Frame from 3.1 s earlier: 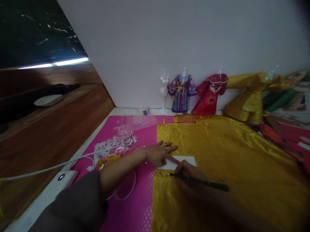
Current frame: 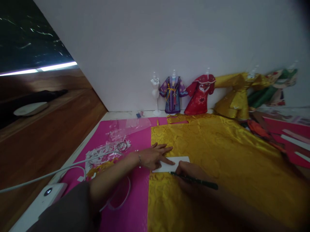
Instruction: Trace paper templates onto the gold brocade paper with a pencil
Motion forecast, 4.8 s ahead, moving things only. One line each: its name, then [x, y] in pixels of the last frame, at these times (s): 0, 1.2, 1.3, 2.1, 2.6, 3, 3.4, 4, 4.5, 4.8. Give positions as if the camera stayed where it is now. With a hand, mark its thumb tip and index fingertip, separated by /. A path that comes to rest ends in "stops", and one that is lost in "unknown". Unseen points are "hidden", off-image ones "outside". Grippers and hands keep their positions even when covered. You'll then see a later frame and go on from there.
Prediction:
dark green pencil: [194, 180] [211, 178] [212, 178] [219, 177] [221, 177] [220, 176] [224, 173] [193, 164] stops
right hand: [179, 177]/[181, 178] [194, 175]/[196, 178] [194, 175]/[196, 178] [201, 174]/[203, 176] [203, 174]/[205, 176] [203, 173]/[205, 176] [204, 170]/[206, 173] [189, 164]/[185, 159] stops

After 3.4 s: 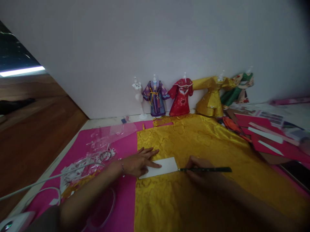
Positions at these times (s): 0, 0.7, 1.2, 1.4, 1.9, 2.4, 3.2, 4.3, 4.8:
dark green pencil: [205, 169] [179, 165] [178, 165] [178, 164] [178, 163] [179, 168] [182, 178] [199, 174] [204, 172]
left hand: [142, 171]/[160, 167] [143, 171]/[161, 168] [149, 174]/[162, 169] [158, 174]/[161, 171] [156, 171]/[167, 167] [157, 172]/[167, 166] [159, 172]/[165, 168] [156, 171]/[168, 167] [156, 171]/[168, 167]
right hand: [189, 169]/[190, 172] [176, 165]/[171, 161] stops

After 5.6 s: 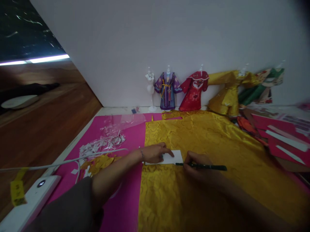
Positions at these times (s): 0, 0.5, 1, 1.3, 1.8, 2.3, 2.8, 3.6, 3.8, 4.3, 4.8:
dark green pencil: [201, 166] [191, 169] [196, 169] [207, 168] [211, 166] [190, 168] [188, 169] [171, 172] [169, 172] [168, 171] [182, 171]
left hand: [160, 159]/[173, 158] [161, 159]/[173, 158] [160, 159]/[173, 158] [160, 159]/[173, 158] [161, 160]/[172, 157] [162, 161]/[172, 157] [163, 161]/[172, 157] [166, 165]/[172, 159] [164, 165]/[173, 159] [165, 164]/[172, 159] [164, 161]/[172, 157]
right hand: [187, 165]/[189, 169] [178, 167]/[180, 171] [183, 166]/[185, 170] [194, 165]/[195, 169] [195, 164]/[196, 168] [177, 167]/[178, 170] [174, 167]/[176, 171] [162, 170]/[161, 172] [160, 170]/[159, 172] [160, 170]/[158, 172] [170, 169]/[171, 172]

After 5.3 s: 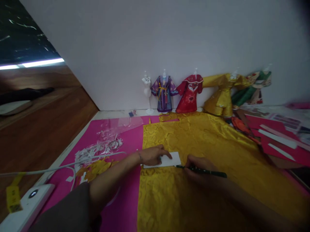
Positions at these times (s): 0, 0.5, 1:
dark green pencil: [201, 171] [208, 170] [209, 168]
right hand: [188, 169]/[189, 172] [194, 168]/[197, 172] [195, 164]/[198, 168]

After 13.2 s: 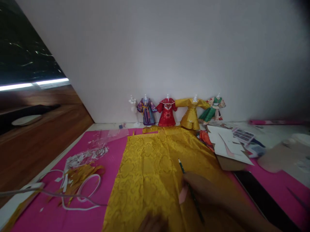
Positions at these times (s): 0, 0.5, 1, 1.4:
dark green pencil: [191, 191] [197, 197] [204, 203] [211, 209]

